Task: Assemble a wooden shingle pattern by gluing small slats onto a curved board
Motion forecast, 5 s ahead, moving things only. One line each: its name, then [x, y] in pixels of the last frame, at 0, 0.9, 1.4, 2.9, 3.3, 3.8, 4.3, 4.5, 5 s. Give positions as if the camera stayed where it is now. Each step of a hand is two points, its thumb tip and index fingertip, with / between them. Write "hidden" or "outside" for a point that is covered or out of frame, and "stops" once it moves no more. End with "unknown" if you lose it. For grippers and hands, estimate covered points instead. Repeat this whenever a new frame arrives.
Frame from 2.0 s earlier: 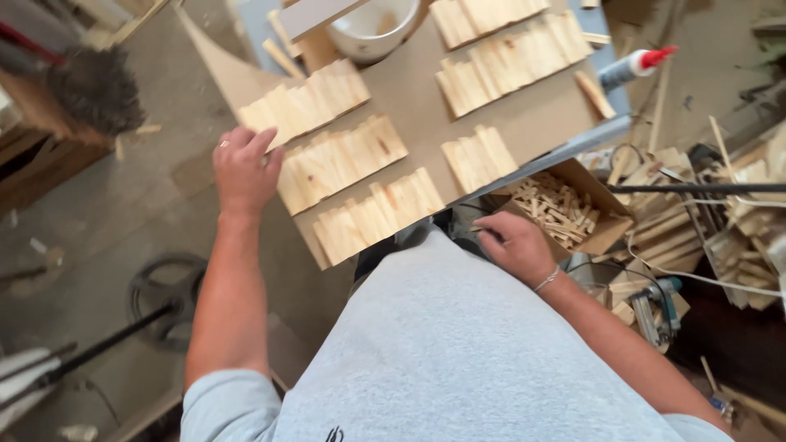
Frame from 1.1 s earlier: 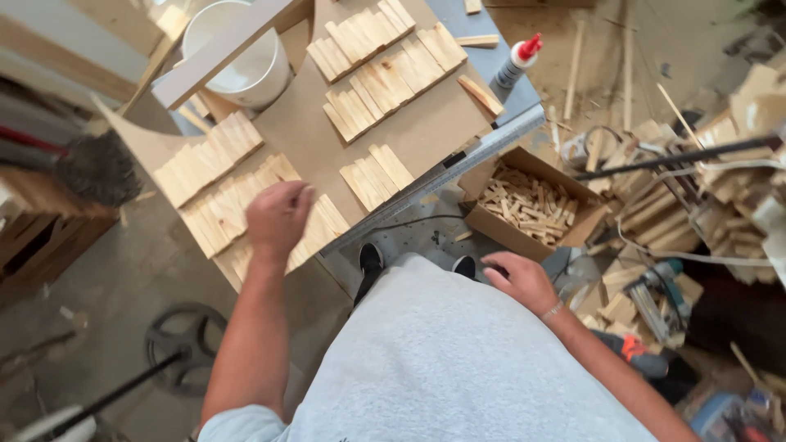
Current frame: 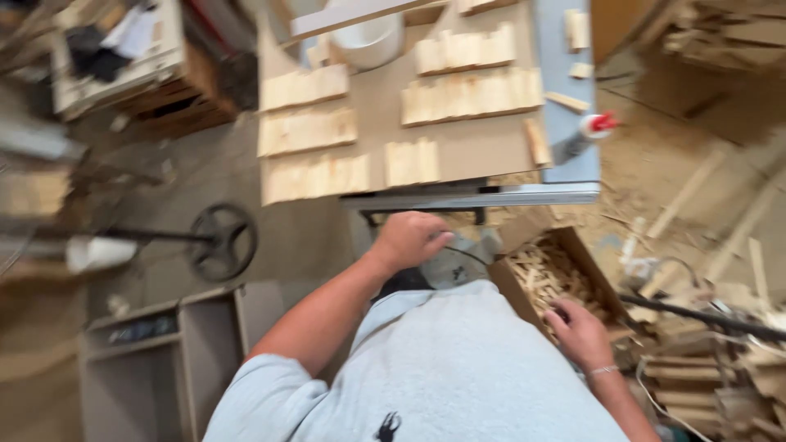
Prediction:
small wooden slat: hidden hidden [479, 34] [250, 93] [260, 94] [256, 93] [260, 96] stops
left hand: [449, 235]/[442, 236] [477, 60]/[479, 31] [483, 42]/[480, 32] [248, 111]/[246, 97] [261, 115]/[257, 102] [255, 111]/[254, 103] [257, 104]/[258, 101] [259, 103]/[261, 100] [265, 104]/[267, 102]
right hand: [548, 315]/[549, 304] [526, 243]/[528, 239] [520, 222]/[525, 221] [383, 189]/[382, 179] [367, 181]/[368, 171] [367, 172]/[368, 162] [341, 89]/[347, 84] [338, 84]/[345, 88] [348, 83]/[348, 86]

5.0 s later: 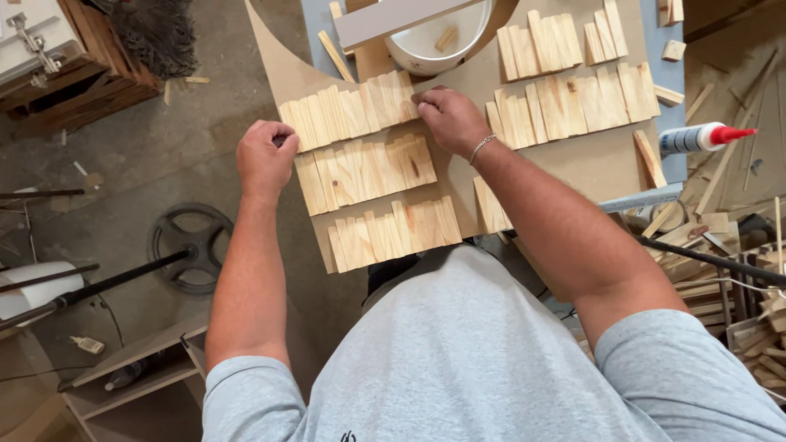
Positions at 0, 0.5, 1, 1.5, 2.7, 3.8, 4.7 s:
small wooden slat: [289, 125] [288, 123] [288, 122] [287, 126] [291, 140] [296, 143] [302, 142]
brown board with curved cutout: [457, 120] [457, 120] [457, 120] [457, 120] [453, 131] [461, 139] [461, 139]
white plastic bucket: [437, 31] [431, 18] [427, 7] [422, 8] [425, 25] stops
left hand: [294, 139]/[294, 136] [290, 139]/[292, 136] [288, 139]/[290, 134] [289, 140]/[291, 135] [275, 171]/[298, 189] [301, 149]/[288, 143] [301, 146]/[293, 143]
right hand: [420, 105]/[415, 106] [444, 64]/[452, 63] [441, 57]/[447, 58] [442, 61]/[448, 64] [593, 212]/[589, 216] [458, 153]/[452, 141] [430, 134]/[426, 128]

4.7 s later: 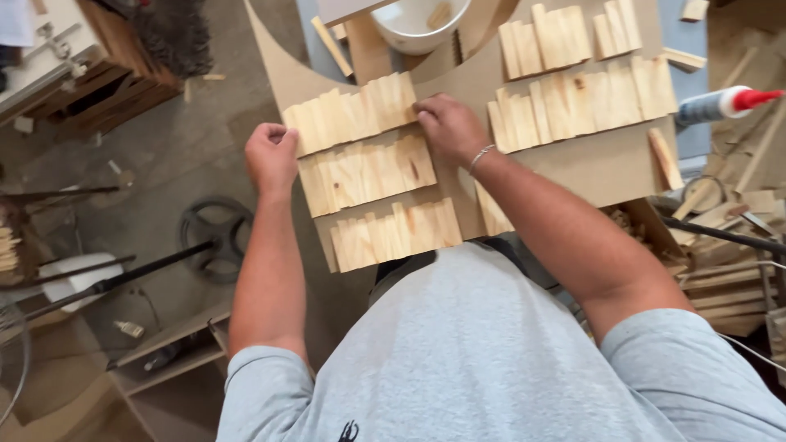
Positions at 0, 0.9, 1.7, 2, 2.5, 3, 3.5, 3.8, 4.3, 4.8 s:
left hand: [293, 133]/[285, 131] [264, 138]/[267, 141] [483, 195]/[476, 204] [553, 270]/[545, 273] [677, 334]/[666, 330] [621, 270]/[616, 265] [604, 273]/[597, 269] [604, 283]/[599, 279] [598, 288]/[593, 281] [600, 288]/[594, 281]
right hand: [419, 114]/[415, 109] [453, 175]/[450, 171] [554, 289]/[559, 298] [581, 319]/[581, 319] [656, 326]/[657, 328] [612, 242]/[616, 236] [587, 204]/[585, 199] [589, 203]/[586, 202] [598, 208]/[592, 208] [590, 213]/[588, 211]

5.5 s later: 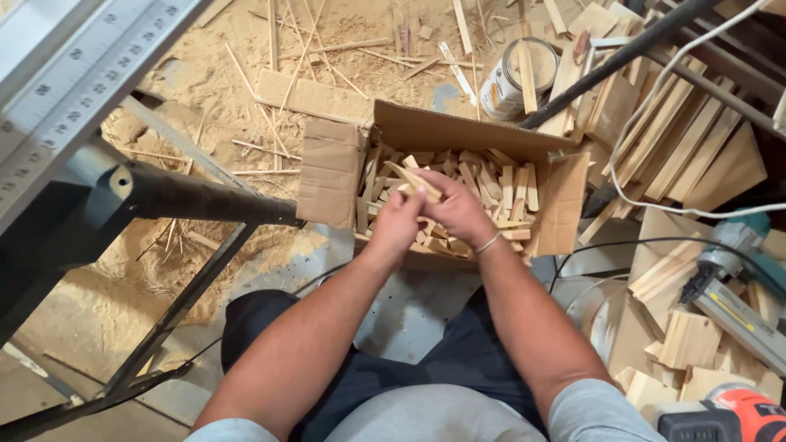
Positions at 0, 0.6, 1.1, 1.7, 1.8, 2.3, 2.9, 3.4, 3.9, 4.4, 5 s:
bunch of wooden slats: [415, 183] [425, 182] [421, 185] [417, 181] [398, 177] [363, 152] [311, 137] [311, 143] [319, 143] stops
left hand: [426, 188]/[425, 187] [430, 180]/[425, 185] [418, 174]/[411, 176] [425, 179]/[415, 182] [409, 172]/[398, 168] [389, 144]/[377, 152] [324, 128]/[323, 116] [324, 131]/[338, 126] [339, 133]/[340, 128] stops
right hand: [409, 202]/[412, 170] [445, 193]/[439, 177] [450, 198]/[443, 176] [451, 191]/[431, 186] [460, 181]/[437, 187] [393, 227]/[399, 183] [418, 240]/[424, 204] [404, 230]/[415, 225] [470, 179]/[501, 185] [368, 207]/[367, 179] [398, 243]/[386, 230]

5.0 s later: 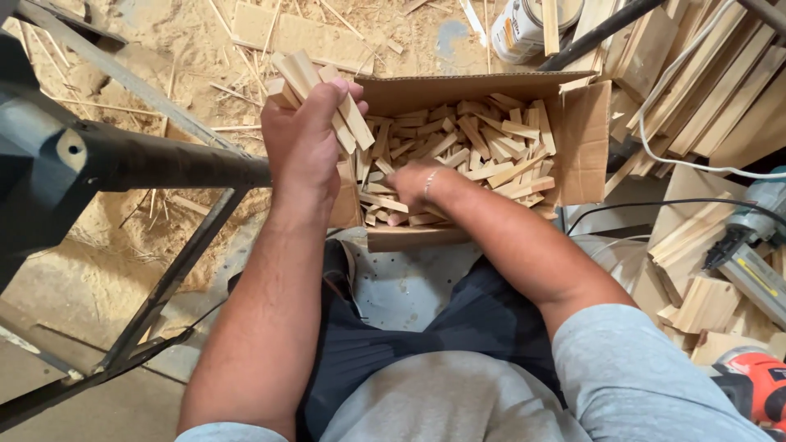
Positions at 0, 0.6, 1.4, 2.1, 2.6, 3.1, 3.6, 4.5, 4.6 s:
bunch of wooden slats: [321, 98] [322, 101] [330, 109] [334, 110] [342, 101] [338, 111] [317, 105] [336, 98] [344, 100]
left hand: [344, 86]/[351, 78] [344, 90]/[353, 82] [355, 98]/[365, 91] [356, 97]/[369, 93] [368, 92]/[379, 84] [363, 101]/[375, 97] [344, 95]/[350, 90] [364, 88]/[374, 83] [372, 89]/[382, 87]
right hand: [407, 208]/[393, 194] [398, 219]/[386, 186] [394, 213]/[381, 175] [404, 185]/[393, 159] [499, 129]/[533, 103] [405, 146]/[403, 148] [383, 163]/[403, 156] [375, 129]/[378, 144] [374, 128]/[379, 141]

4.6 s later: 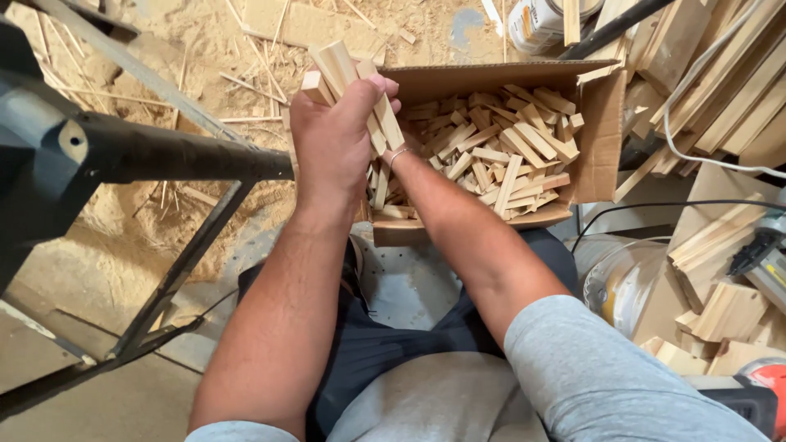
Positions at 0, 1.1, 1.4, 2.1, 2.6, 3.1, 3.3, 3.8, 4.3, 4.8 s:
cardboard box of slats: [476, 150] [476, 150] [476, 150] [457, 150] [458, 150] [459, 138] [459, 138] [459, 138] [467, 142] [467, 138]
bunch of wooden slats: [352, 93] [348, 100] [348, 103] [330, 107] [313, 107] [315, 103] [311, 101] [322, 96] [321, 96] [333, 88]
left hand: [381, 82]/[392, 80] [378, 87]/[387, 82] [381, 89]/[381, 83] [364, 94]/[365, 88] [337, 98]/[341, 96] [339, 93]/[340, 90] [336, 87]/[339, 85] [344, 85]/[347, 80] [346, 86]/[344, 79] [355, 81]/[357, 76]
right hand: [386, 122]/[391, 135] [510, 96]/[530, 85] [390, 142]/[401, 147] [375, 146]/[383, 150] [374, 153]/[383, 144] [360, 145]/[371, 129] [361, 147]/[372, 130] [395, 179]/[405, 159] [405, 206]/[414, 182] [382, 183]/[393, 157]

